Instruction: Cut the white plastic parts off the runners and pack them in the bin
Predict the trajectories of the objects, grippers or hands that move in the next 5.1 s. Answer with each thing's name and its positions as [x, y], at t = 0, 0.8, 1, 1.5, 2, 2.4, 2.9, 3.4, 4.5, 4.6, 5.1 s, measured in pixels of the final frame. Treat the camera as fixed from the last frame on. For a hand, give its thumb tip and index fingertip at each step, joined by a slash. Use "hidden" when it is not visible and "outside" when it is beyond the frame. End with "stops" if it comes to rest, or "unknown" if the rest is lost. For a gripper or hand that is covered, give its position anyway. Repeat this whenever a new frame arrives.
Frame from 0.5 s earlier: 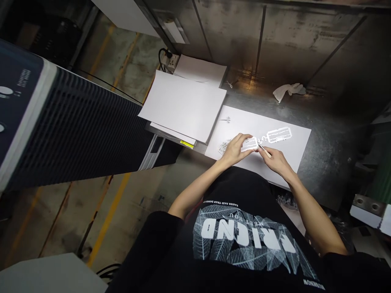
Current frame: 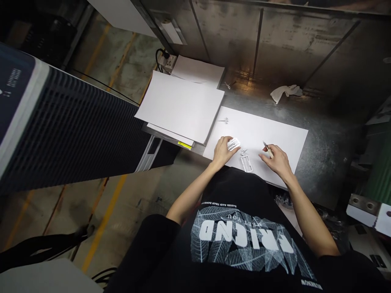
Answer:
small cutting pliers: [268, 149] [270, 148] [265, 148] [270, 143] [269, 144] [264, 144] [268, 150] [277, 153] stops
white slotted plastic part: [233, 144] [226, 147] [226, 147] hidden hidden hidden hidden hidden hidden hidden hidden
white slotted plastic part: [246, 163] [258, 147] [252, 146] [250, 137] [254, 140] [251, 141] [235, 146] [229, 146] stops
white plastic runner: [244, 151] [264, 132] [258, 131] [266, 126] [270, 132] [261, 134] [248, 144] [248, 144] [241, 185] [242, 198] [237, 211]
left hand: [239, 148]/[233, 140] [248, 146]/[246, 141] [256, 144]/[260, 142] [255, 143]/[253, 122] [256, 146]/[258, 129] [252, 146]/[250, 132] [240, 149]/[233, 142] [241, 152]/[238, 141] [234, 181]/[236, 175] [231, 202]/[235, 194] [227, 212]/[234, 211]
right hand: [259, 155]/[263, 152] [255, 151]/[261, 151] [253, 150]/[254, 150] [266, 147]/[261, 146] [265, 146]/[261, 150] [258, 143]/[257, 150] [264, 152]/[265, 152] [260, 151]/[264, 140] [238, 186]/[248, 183] [237, 197]/[246, 194] [235, 210]/[240, 208]

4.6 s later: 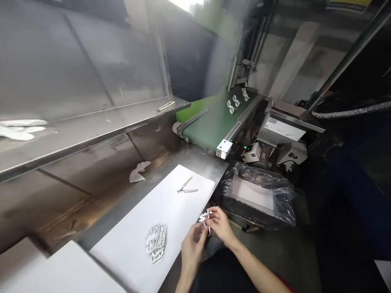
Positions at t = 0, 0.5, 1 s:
white plastic runner: [205, 217] [211, 221] [344, 75]
left hand: [206, 229]/[204, 227] [212, 233]/[216, 227] [161, 241]/[140, 247]
right hand: [202, 222]/[205, 214] [210, 223]/[210, 218] [323, 106]/[343, 88]

